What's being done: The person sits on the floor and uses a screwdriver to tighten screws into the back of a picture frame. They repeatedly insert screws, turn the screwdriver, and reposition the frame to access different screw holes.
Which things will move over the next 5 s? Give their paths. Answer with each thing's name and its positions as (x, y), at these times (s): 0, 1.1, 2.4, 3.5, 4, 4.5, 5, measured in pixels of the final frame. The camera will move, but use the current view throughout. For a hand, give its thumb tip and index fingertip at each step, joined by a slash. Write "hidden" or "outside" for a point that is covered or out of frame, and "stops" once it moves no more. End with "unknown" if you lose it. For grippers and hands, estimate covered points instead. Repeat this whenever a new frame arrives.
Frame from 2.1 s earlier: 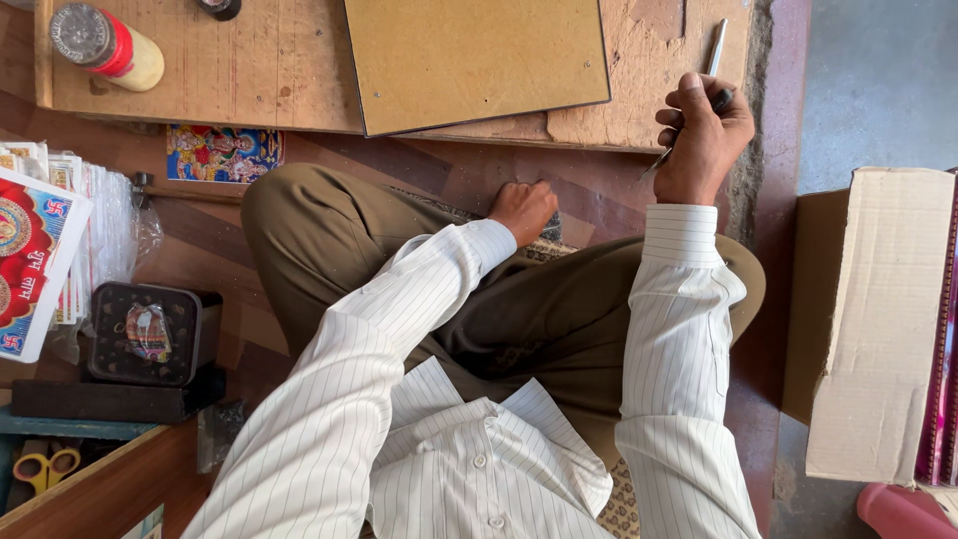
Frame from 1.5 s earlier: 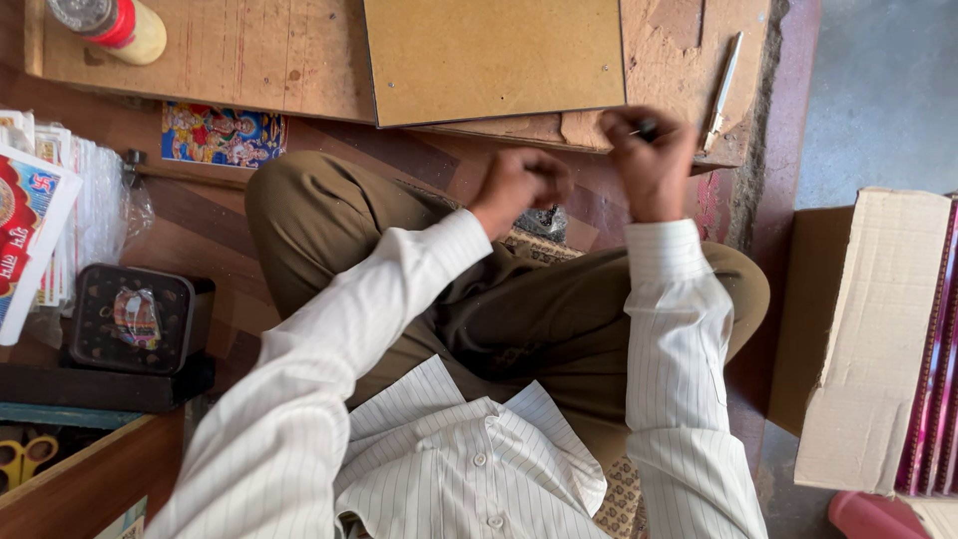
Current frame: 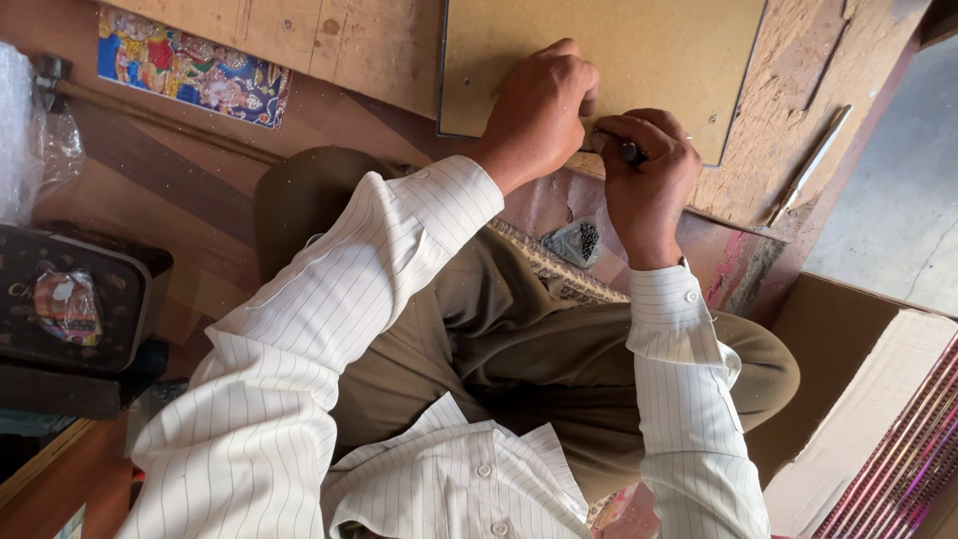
black-handled screwdriver: (629, 150) (701, 108) (680, 99) (685, 121) (690, 121) (681, 121) (675, 126)
left hand: (561, 109)/(574, 113) (582, 114)/(585, 118) (632, 116)/(631, 109) (623, 127)/(638, 112) (613, 122)/(638, 117) (625, 133)/(632, 125) (633, 138)/(616, 129)
right hand: (608, 142)/(606, 126) (691, 89)/(754, 52) (660, 100)/(702, 59) (677, 113)/(715, 98) (668, 114)/(707, 101) (692, 124)/(728, 84) (685, 123)/(700, 101)

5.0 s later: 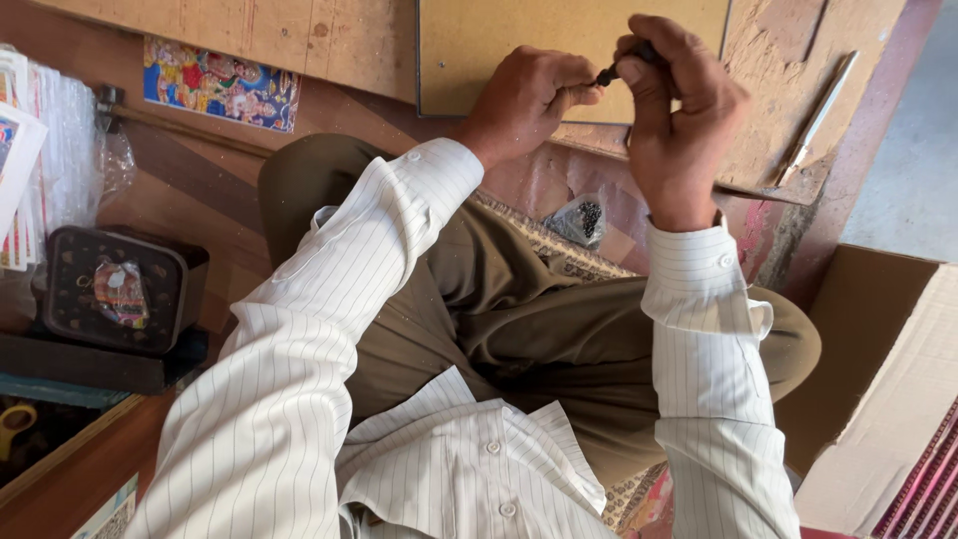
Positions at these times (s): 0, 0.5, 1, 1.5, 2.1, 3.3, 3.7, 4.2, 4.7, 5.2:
left hand: (601, 94)/(585, 88) (600, 87)/(588, 80) (604, 89)/(597, 78) (599, 89)/(598, 78) (577, 89)/(594, 86) (588, 92)/(587, 85) (595, 95)/(589, 82) (596, 94)/(592, 82) (591, 91)/(592, 83) (599, 91)/(594, 84)
right hand: (633, 61)/(640, 34) (637, 47)/(654, 3) (640, 43)/(651, 4) (636, 53)/(665, 23) (633, 69)/(638, 39) (629, 60)/(635, 40) (644, 74)/(641, 35) (624, 62)/(654, 61) (622, 68)/(648, 59) (621, 60)/(632, 26)

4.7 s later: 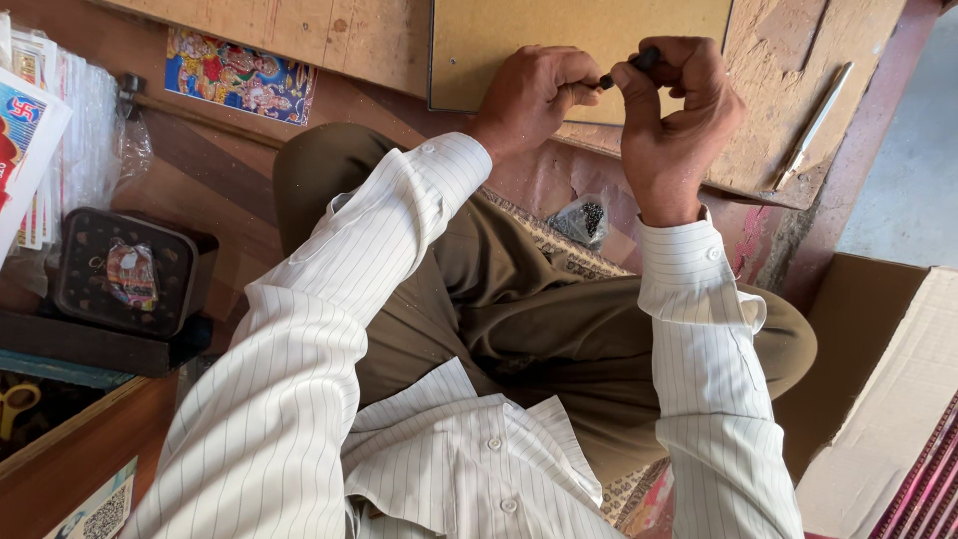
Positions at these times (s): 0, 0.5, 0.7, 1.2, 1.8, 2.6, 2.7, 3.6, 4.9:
right hand: (623, 65)/(648, 57) (622, 57)/(633, 24) (626, 66)/(636, 46) (634, 68)/(646, 36) (629, 65)/(637, 36) (632, 60)/(664, 51) (624, 62)/(660, 53) (634, 58)/(649, 28) (620, 72)/(638, 18)

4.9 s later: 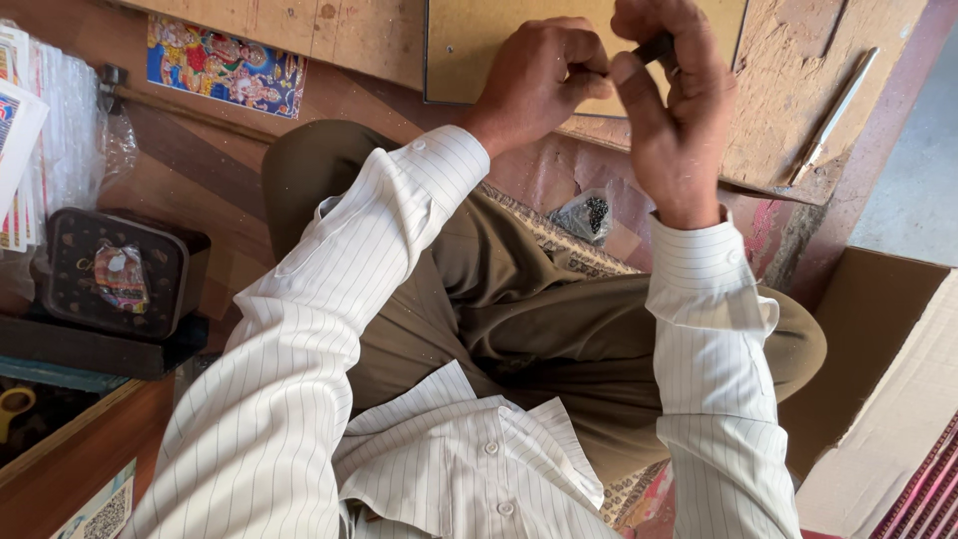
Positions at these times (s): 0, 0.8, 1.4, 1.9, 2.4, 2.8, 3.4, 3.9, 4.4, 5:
picture frame with brown hardboard back: (576, 12) (576, 12) (576, 12) outside hidden hidden (444, 325) (352, 207) (351, 167) (380, 156)
black-handled screwdriver: (641, 55) (788, 54) (793, 76) (728, 69) (925, 220) (754, 228) (610, 235) (503, 280) (493, 258) (505, 246)
left hand: (610, 85)/(590, 73) (572, 68)/(574, 86) unknown
right hand: (624, 64)/(645, 5) (827, 6)/(818, 35) (795, 47)/(798, 32) (696, 37)/(720, 60) (886, 166)/(864, 187) (874, 450)/(856, 410) (604, 205)/(575, 190) (474, 278)/(485, 247) (474, 250)/(477, 236) (490, 232)/(486, 229)

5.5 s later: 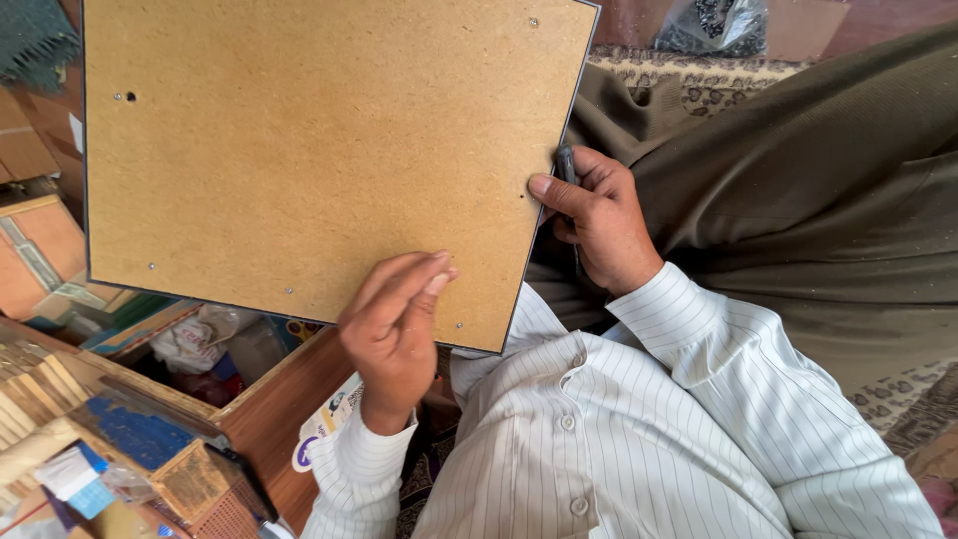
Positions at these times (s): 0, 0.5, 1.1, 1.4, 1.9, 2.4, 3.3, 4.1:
picture frame with brown hardboard back: (326, 147) (341, 119) (362, 74) (353, 73) (253, 114) (260, 191) (244, 185) (228, 187)
black-handled screwdriver: (567, 187) (574, 172) (597, 138) (596, 128) (592, 180) (616, 198) (621, 205) (614, 210)
left hand: (438, 272)/(440, 258) (491, 222)/(488, 213) (124, 90)/(119, 96) (139, 105)/(127, 102) outside outside outside outside
right hand: (536, 178)/(533, 181) (554, 149)/(547, 162) (561, 132)/(553, 120) (559, 125)/(552, 114) (564, 193)/(554, 137) (577, 217)/(559, 179) (579, 224)/(566, 176) (567, 235)/(560, 176)

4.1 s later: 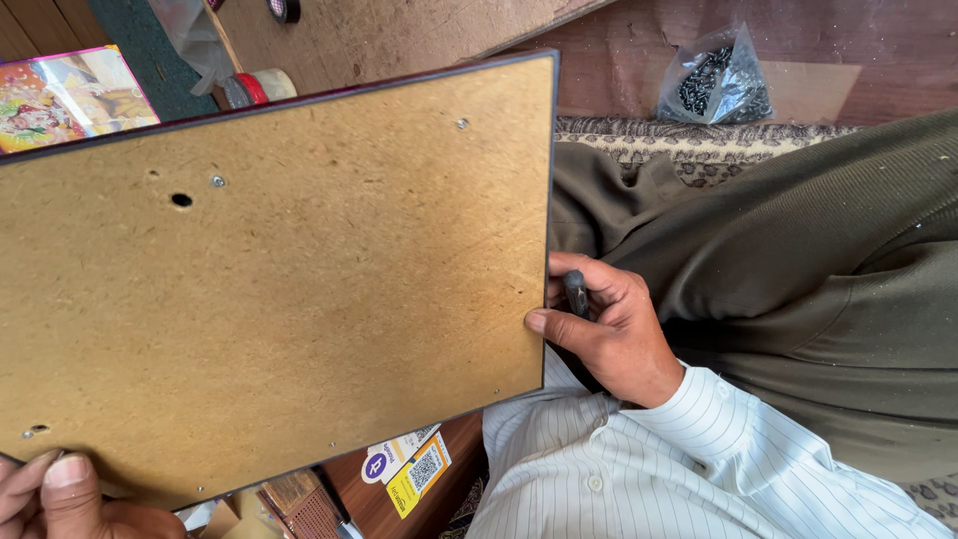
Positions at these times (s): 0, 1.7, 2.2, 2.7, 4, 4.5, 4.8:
picture frame with brown hardboard back: (262, 299) (349, 174) outside outside outside stops
black-handled screwdriver: (578, 296) (616, 279) (605, 91) (587, 35) (588, 60) stops
left hand: (72, 482)/(62, 472) (123, 180)/(95, 165) unknown
right hand: (533, 320)/(526, 266) (554, 278)/(565, 253) (559, 62)/(590, 52) (548, 10)/(564, 17) (551, 32)/(562, 26) stops

